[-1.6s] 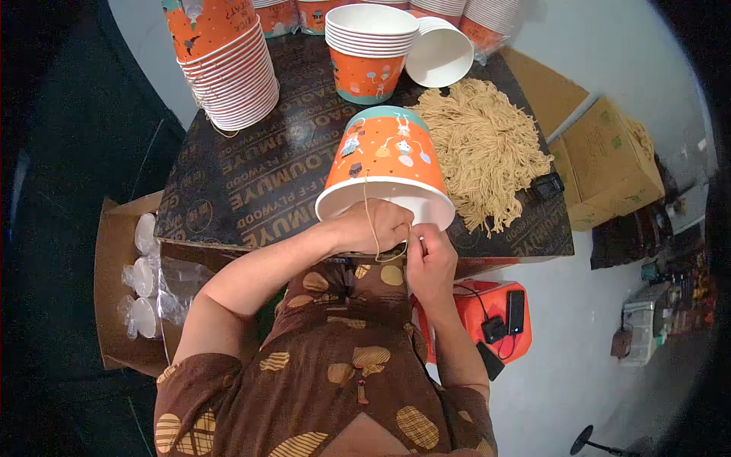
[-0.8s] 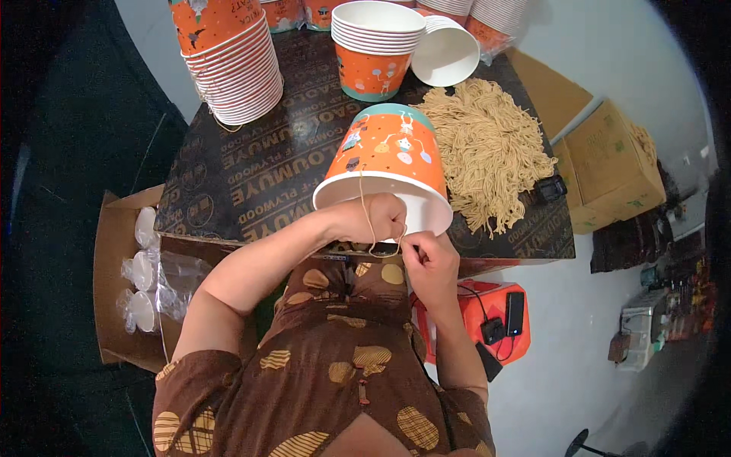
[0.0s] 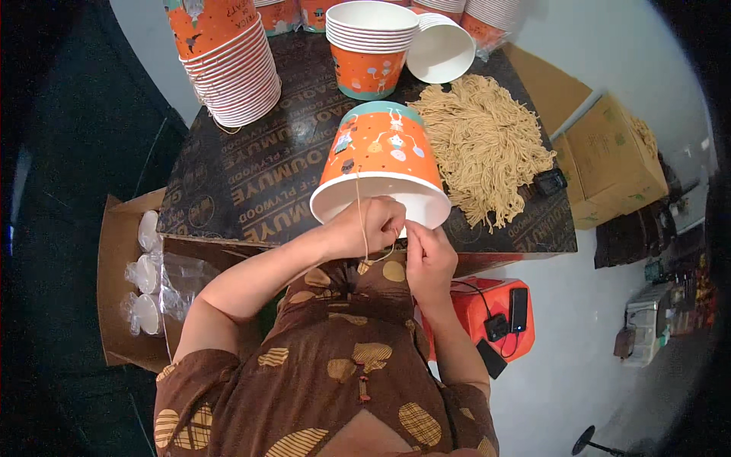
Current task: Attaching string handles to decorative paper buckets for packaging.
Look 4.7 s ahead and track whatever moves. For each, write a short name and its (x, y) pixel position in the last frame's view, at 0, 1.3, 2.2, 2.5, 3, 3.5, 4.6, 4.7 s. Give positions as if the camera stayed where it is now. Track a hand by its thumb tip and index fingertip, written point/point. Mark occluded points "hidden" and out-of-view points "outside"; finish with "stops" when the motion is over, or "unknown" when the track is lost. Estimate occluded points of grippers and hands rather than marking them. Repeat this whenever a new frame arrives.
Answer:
tan string handle: (365, 242) (364, 250) (357, 253) (350, 251) (367, 242) (379, 239) (367, 229) (367, 229)
left hand: (392, 232)/(391, 227) (388, 244)/(395, 228) (383, 244)/(390, 229) (389, 241)/(394, 227) (393, 227)/(391, 229) (396, 215)/(393, 219) (419, 217)/(406, 222) (419, 215)/(409, 222)
right hand: (413, 233)/(409, 223) (411, 236)/(405, 220) (405, 236)/(403, 225) (407, 235)/(407, 232) (410, 240)/(412, 239) (419, 246)/(419, 241) stops

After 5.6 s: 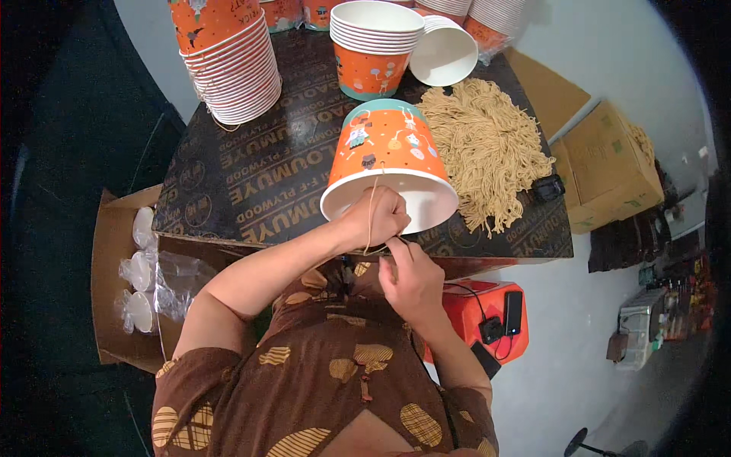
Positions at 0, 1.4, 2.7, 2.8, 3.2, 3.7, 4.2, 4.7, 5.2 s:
tan string handle: (369, 234) (399, 231) (392, 222) (391, 223) (389, 222) (387, 221) (387, 218) (386, 214) (385, 212)
left hand: (403, 219)/(393, 226) (406, 225)/(393, 231) (392, 228)/(392, 228) (388, 229)/(390, 227) (384, 229)/(389, 226) (386, 228)/(388, 225) (391, 225)/(390, 224) stops
right hand: (383, 260)/(389, 241) (408, 252)/(413, 246) (408, 239)/(409, 229) (406, 238)/(407, 228) (403, 230)/(407, 223) stops

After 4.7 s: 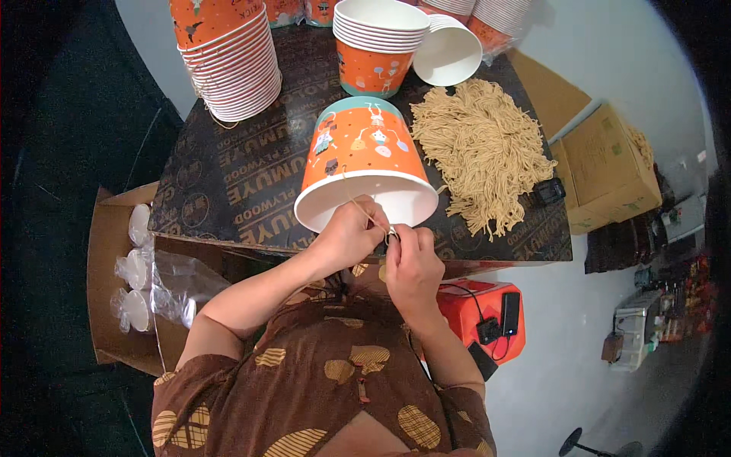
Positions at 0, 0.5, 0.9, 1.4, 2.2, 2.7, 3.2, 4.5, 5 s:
orange Halloween paper bucket: (365, 163) (365, 163) (362, 162) (367, 163) (367, 163) (370, 161) (370, 160) (379, 162) (382, 162)

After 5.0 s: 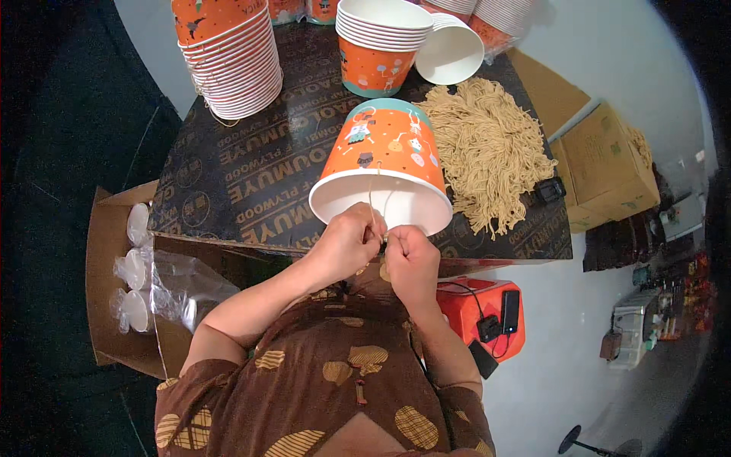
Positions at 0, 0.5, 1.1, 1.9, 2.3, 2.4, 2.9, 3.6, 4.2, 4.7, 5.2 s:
orange Halloween paper bucket: (383, 165) (382, 164) (377, 166) (380, 172) (375, 177) (376, 178) (308, 185) outside outside outside (216, 3)
tan string handle: (373, 222) (374, 222) (371, 223) (374, 240) (361, 251) (349, 241) (244, 148) (142, 48) hidden hidden hidden
left hand: (374, 239)/(376, 233) (375, 237)/(374, 236) (373, 233)/(374, 237) (366, 235)/(360, 229) (299, 176)/(289, 163) (314, 213)/(292, 149) (281, 240)/(227, 135) outside/(98, 20) outside outside outside
right hand: (388, 238)/(390, 237) (386, 239)/(388, 240) (390, 248)/(392, 249) (391, 259)/(402, 266) (418, 229)/(426, 224) (414, 233)/(425, 217) (413, 251)/(439, 211) (443, 224)/(441, 215) (438, 228)/(437, 221) stops

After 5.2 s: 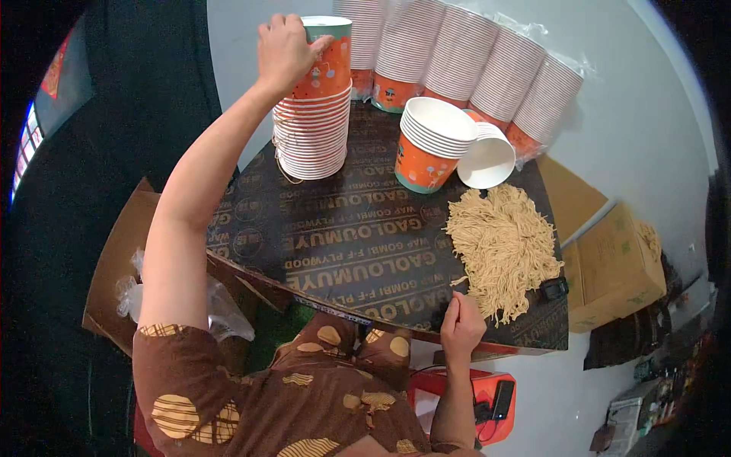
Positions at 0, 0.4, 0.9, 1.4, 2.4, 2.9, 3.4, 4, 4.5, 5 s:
orange Halloween paper bucket: (441, 121) (441, 121) (441, 121) (450, 125) (438, 123) (434, 115) (455, 103) (463, 270) (426, 273) (381, 304)
short stack of orange paper buckets: (431, 157) (431, 157) (431, 157) (436, 160) (420, 161) (414, 155) (411, 166) stops
left hand: (327, 38)/(297, 26) (320, 46)/(296, 26) (397, 124)/(403, 114) (430, 136)/(429, 133) (411, 125)/(413, 121) (407, 104)/(408, 103) (406, 79)/(414, 72) (380, 279)/(395, 270) (360, 297)/(379, 284) (370, 231)/(378, 228)
right hand: (455, 300)/(456, 294) (454, 299)/(455, 292) (453, 300)/(454, 294) (450, 301)/(451, 296) (451, 300)/(453, 295) (450, 301)/(452, 296) (450, 301)/(453, 295) (473, 312)/(464, 306) (489, 324)/(444, 305) (467, 323)/(449, 316)

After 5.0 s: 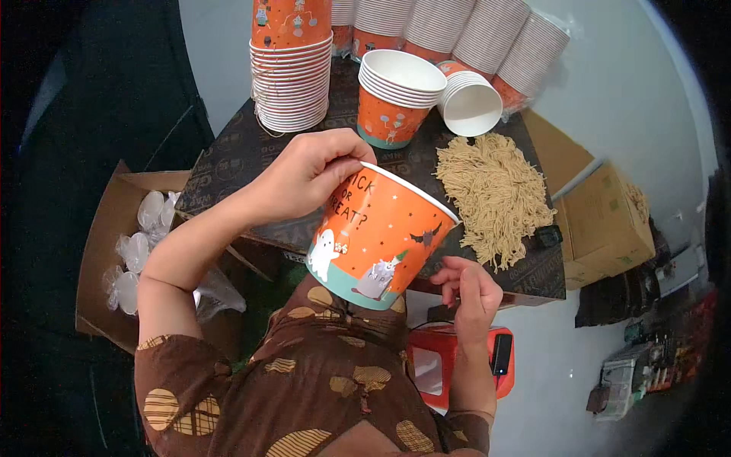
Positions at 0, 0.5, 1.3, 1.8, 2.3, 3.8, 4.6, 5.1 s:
orange Halloween paper bucket: (377, 234) (382, 237) (392, 216) (395, 215) (388, 208) (387, 213) (389, 220) (393, 208)
left hand: (356, 168)/(365, 164) (386, 176)/(394, 168) (381, 259)/(390, 159) (380, 255)/(402, 163) (370, 243)/(398, 155) (376, 241)/(396, 157) (371, 253)/(403, 165) (373, 257)/(410, 181)
right hand: (466, 266)/(445, 260) (477, 258)/(476, 240) (427, 269)/(424, 266) (430, 262)/(424, 253) (421, 259)/(413, 252) (428, 243)/(420, 226) (425, 248)/(419, 234) (427, 248)/(417, 242)

